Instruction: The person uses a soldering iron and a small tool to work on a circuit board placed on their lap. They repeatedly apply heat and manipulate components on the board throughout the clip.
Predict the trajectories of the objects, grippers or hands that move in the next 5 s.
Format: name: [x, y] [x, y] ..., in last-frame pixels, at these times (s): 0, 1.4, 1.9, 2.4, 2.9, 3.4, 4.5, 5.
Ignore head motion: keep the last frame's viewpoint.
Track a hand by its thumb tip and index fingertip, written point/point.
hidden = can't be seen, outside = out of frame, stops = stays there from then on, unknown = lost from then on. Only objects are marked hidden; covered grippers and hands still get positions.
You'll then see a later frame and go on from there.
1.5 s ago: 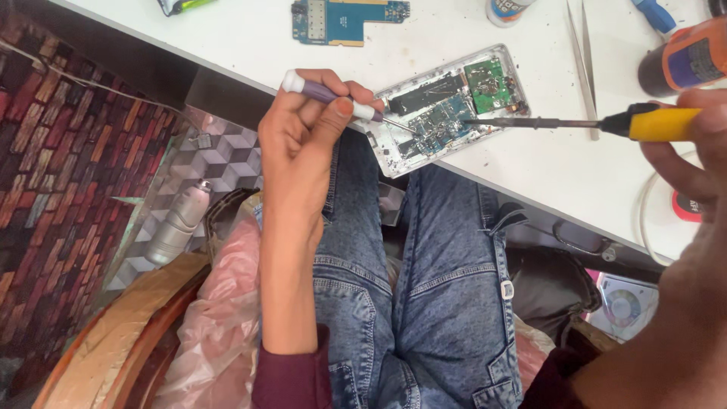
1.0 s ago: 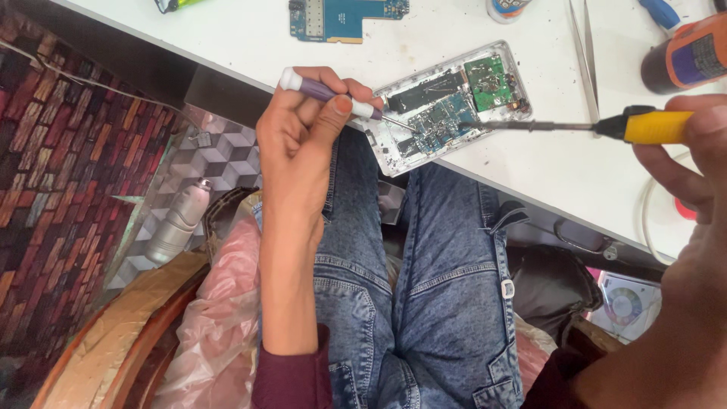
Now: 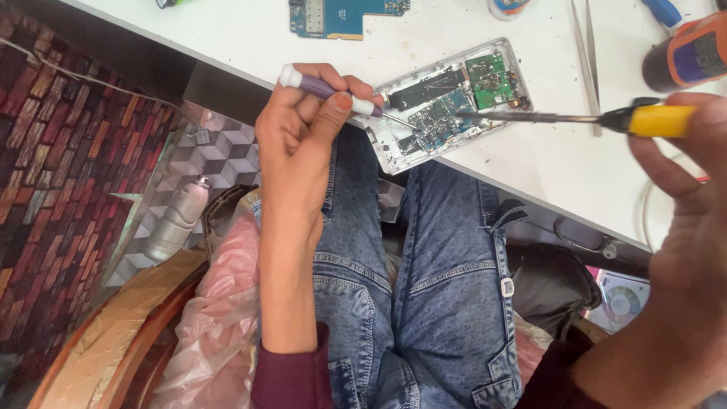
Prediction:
yellow soldering iron: [650, 120] [627, 113] [631, 108] [635, 105] [657, 117] [646, 127] [631, 105] [638, 105]
right hand: [714, 141]/[684, 119] [660, 113]/[634, 103] [679, 122]/[645, 96] [689, 117]/[653, 100] [647, 121]/[654, 96] [687, 124]/[684, 110] [683, 97]/[675, 81] [689, 122]/[671, 101]

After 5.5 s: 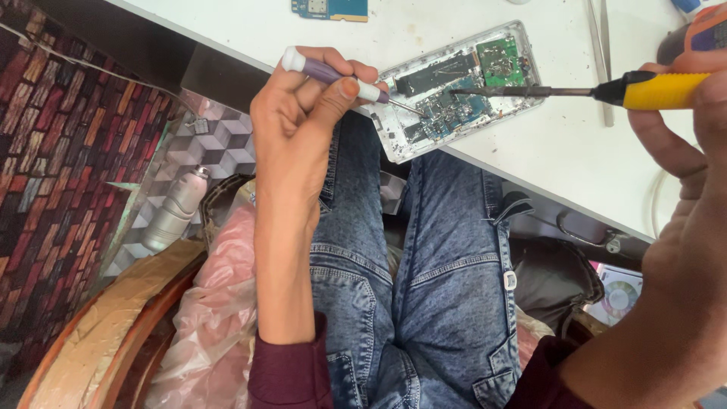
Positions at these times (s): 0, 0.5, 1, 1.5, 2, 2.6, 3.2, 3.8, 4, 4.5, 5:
yellow soldering iron: [650, 92] [646, 89] [655, 90] [646, 95] [661, 96] [664, 99] [627, 135] [639, 136] [667, 109] [713, 127] [698, 131]
purple and white screwdriver: [341, 80] [341, 78] [343, 80] [341, 82] [346, 86] [345, 85] [337, 92] [339, 89] [340, 85] [326, 91] [326, 96]
left hand: [352, 81]/[351, 65] [352, 77]/[352, 63] [356, 80]/[352, 64] [353, 82]/[351, 68] [358, 86]/[356, 73] [356, 85]/[353, 70] [348, 91]/[345, 79] [351, 90]/[347, 77] [349, 86]/[349, 75] [334, 93]/[333, 84] [335, 96]/[334, 85]
right hand: [706, 124]/[681, 92] [711, 122]/[680, 85] [717, 128]/[689, 100] [709, 123]/[670, 106] outside/[692, 103] [645, 119]/[635, 107] [644, 137]/[645, 132] [663, 149]/[693, 130] [700, 137]/[702, 110] outside [688, 118]/outside

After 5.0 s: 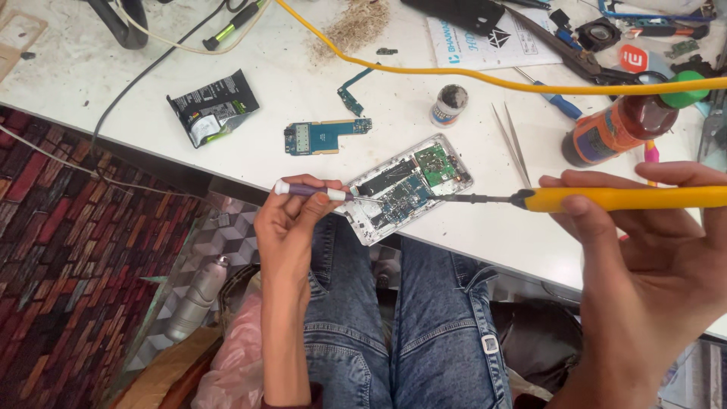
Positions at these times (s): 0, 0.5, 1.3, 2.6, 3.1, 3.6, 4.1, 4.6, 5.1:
yellow soldering iron: [585, 199] [567, 196] [589, 195] [563, 213] [558, 208] [571, 207] [577, 199] [572, 201] [573, 204]
purple and white screwdriver: [318, 192] [319, 191] [326, 190] [327, 169] [321, 166] [317, 170] [318, 175] stops
left hand: [325, 191]/[324, 183] [332, 195]/[328, 182] [336, 192]/[332, 184] [327, 188]/[326, 171] [318, 180]/[323, 161] [331, 174]/[329, 163] [333, 173]/[337, 166] stops
right hand: [575, 190]/[643, 170] [555, 191]/[619, 171] [585, 194]/[649, 169] [532, 215]/[599, 193] [529, 202]/[600, 181] [547, 202]/[621, 179] [562, 195]/[629, 176] [563, 201]/[618, 192] [563, 203]/[622, 184]

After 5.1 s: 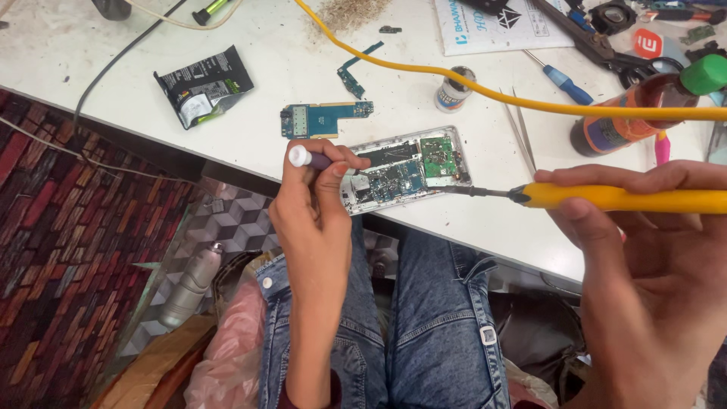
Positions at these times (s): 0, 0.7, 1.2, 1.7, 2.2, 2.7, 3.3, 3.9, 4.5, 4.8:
yellow soldering iron: [585, 197] [597, 188] [605, 177] [595, 169] [583, 166] [578, 169] [579, 165] [580, 164] [581, 162] [587, 161]
purple and white screwdriver: [321, 161] [320, 160] [317, 160] [352, 170] [398, 181] [406, 177] [400, 173] [398, 171] stops
left hand: [330, 165]/[338, 158] [329, 161]/[337, 158] [327, 161]/[334, 156] [366, 165]/[371, 163] [402, 170]/[415, 166] [407, 172]/[420, 167] [401, 166]/[415, 157] stops
right hand: [574, 196]/[639, 177] [599, 185]/[657, 168] [605, 174]/[653, 166] [592, 170]/[650, 168] [576, 170]/[634, 169] [571, 169]/[629, 168] [575, 170]/[632, 169] [578, 165]/[631, 166] [576, 168]/[631, 163] [587, 163]/[643, 156]

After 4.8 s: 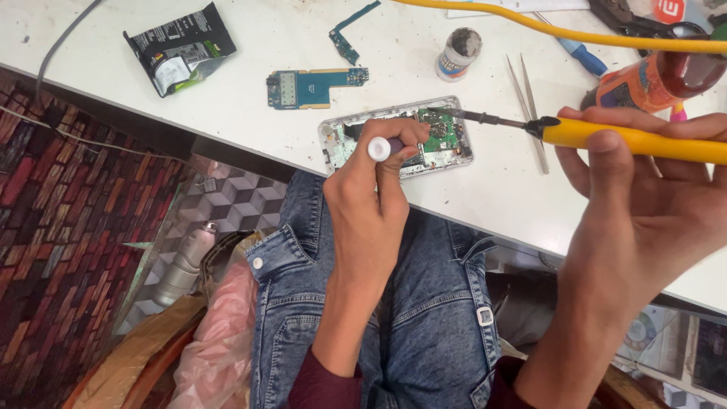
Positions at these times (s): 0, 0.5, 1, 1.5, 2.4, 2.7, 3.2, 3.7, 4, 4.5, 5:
yellow soldering iron: [600, 136] [591, 135] [600, 141] [582, 144] [610, 141] [597, 141] [595, 141] [596, 145] [591, 139] [611, 144] [602, 145]
purple and white screwdriver: [391, 147] [389, 146] [390, 145] [389, 142] [389, 139] [388, 139] [389, 138] [393, 139] [392, 136] [368, 134] [391, 142]
left hand: [396, 137]/[412, 130] [396, 135]/[413, 130] [395, 136]/[413, 130] [394, 133]/[411, 128] [398, 130]/[410, 128] [395, 131]/[409, 129] [395, 131]/[409, 129] [398, 131]/[411, 127] [393, 129]/[410, 123] [377, 128]/[389, 134] [386, 137]/[400, 141]
right hand: [600, 138]/[662, 131] [590, 142]/[649, 142] [605, 137]/[667, 136] [596, 137]/[645, 136] [626, 153]/[635, 142] [614, 157]/[652, 132] [607, 174]/[639, 150] [607, 179]/[643, 159] [601, 165]/[645, 144] [596, 158]/[654, 149] [610, 165]/[647, 148]

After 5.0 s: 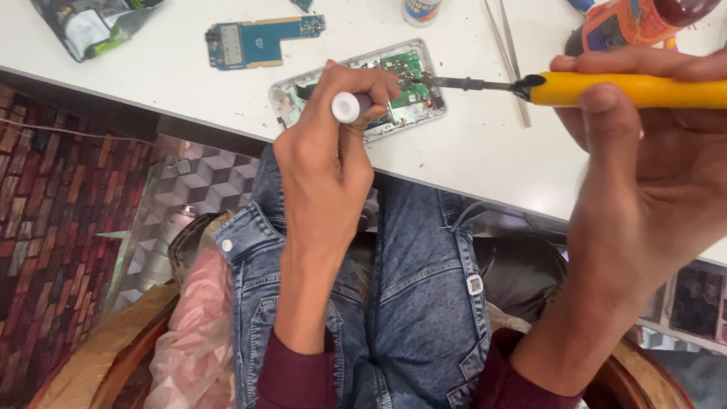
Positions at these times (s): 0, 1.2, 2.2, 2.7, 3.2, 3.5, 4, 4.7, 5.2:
yellow soldering iron: [591, 90] [584, 75] [581, 78] [580, 77] [576, 78] [576, 84] [580, 84] [563, 75] [569, 79]
purple and white screwdriver: [359, 103] [341, 93] [333, 90] stops
left hand: [354, 98]/[369, 102] [351, 84]/[362, 88] [347, 83]/[355, 87] [342, 84]/[354, 88] stops
right hand: [600, 113]/[640, 89] [594, 82]/[626, 74] [595, 100]/[605, 87] [590, 101]/[622, 82] [574, 102]/[620, 80] [594, 106]/[642, 82] [587, 109]/[638, 77] [576, 86]/[618, 73] [588, 87]/[622, 76]

